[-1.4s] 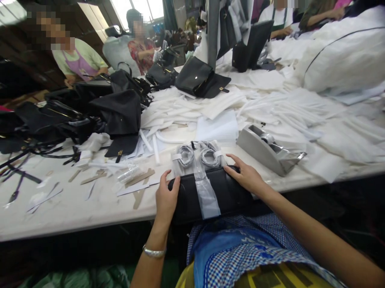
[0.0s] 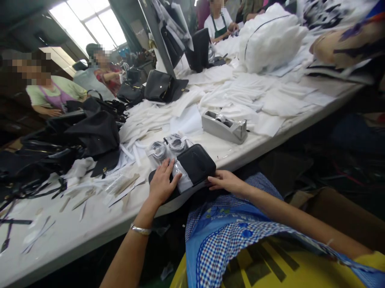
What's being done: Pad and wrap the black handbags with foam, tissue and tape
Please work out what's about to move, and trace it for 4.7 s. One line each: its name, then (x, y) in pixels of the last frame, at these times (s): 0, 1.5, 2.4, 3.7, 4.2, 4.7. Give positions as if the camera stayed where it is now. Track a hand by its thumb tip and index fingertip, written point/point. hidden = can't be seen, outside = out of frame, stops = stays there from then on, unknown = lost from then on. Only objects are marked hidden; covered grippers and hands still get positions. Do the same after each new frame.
black handbag wrapped with foam and tape: (180, 166) (177, 156) (181, 162) (173, 166) (179, 166) (155, 172)
left hand: (180, 173)/(174, 159) (174, 179)/(173, 159) (180, 188)/(187, 163) (135, 178)/(134, 170) (148, 169)/(149, 165) (136, 185)/(143, 182)

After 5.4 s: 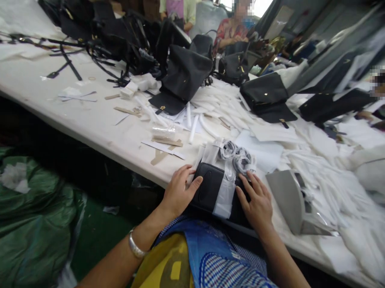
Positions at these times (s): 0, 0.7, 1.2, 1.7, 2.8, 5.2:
black handbag wrapped with foam and tape: (224, 182) (234, 187) (244, 184) (255, 209) (275, 180) hidden
left hand: (198, 175)/(198, 172) (211, 165)/(206, 164) (220, 164)/(215, 152) (226, 177)/(226, 169) (232, 173)/(230, 160) unknown
right hand: (238, 188)/(239, 174) (266, 183)/(250, 182) (291, 198)/(271, 184) (308, 220)/(301, 198) (310, 211)/(309, 188) unknown

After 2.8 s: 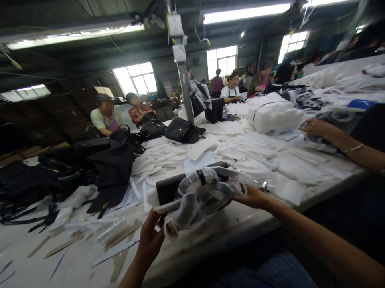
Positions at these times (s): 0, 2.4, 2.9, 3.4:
left hand: (169, 220)/(166, 208) (329, 92)/(313, 89) unknown

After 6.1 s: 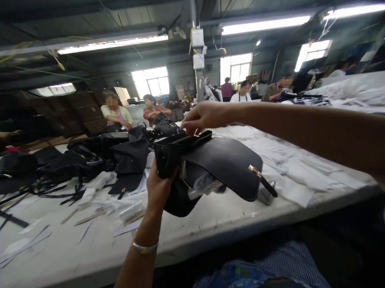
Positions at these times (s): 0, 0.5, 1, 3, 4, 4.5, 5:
black flap handbag with gold clasp: (205, 170) (197, 194) (205, 208) (203, 215) (198, 210) (172, 189) (199, 214)
left hand: (178, 169)/(164, 157) (174, 188)/(175, 188) (180, 200)/(183, 203) (179, 214)/(174, 213) (207, 208)/(202, 194) (185, 199)/(182, 187) (200, 223)/(214, 216)
right hand: (189, 111)/(187, 118) (238, 175)/(227, 177) (231, 218)/(227, 206) (222, 195)/(222, 198) (224, 201)/(211, 205) (182, 196)/(182, 177) (198, 230)/(189, 210)

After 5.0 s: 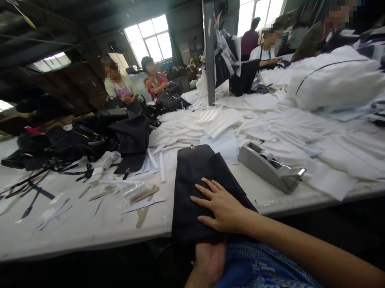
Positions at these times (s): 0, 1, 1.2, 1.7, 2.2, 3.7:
left hand: (204, 216)/(220, 207) (196, 199)/(198, 184) (194, 201)/(200, 184) (196, 199)/(199, 183) (196, 199)/(200, 183) (196, 198)/(196, 184)
right hand: (201, 222)/(192, 199) (219, 200)/(211, 184) (223, 159)/(218, 159) (220, 152)/(220, 148) (221, 154)/(221, 150) (233, 174)/(231, 174)

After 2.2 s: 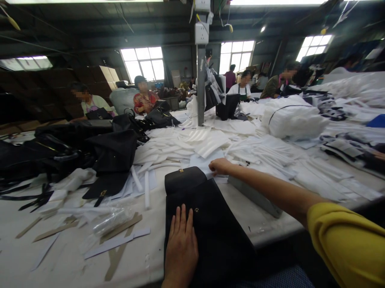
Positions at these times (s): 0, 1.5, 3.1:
black flap handbag with gold clasp: (203, 228) (204, 227) (187, 199)
right hand: (212, 174)/(212, 170) (227, 198)/(224, 197) (176, 230)/(171, 216)

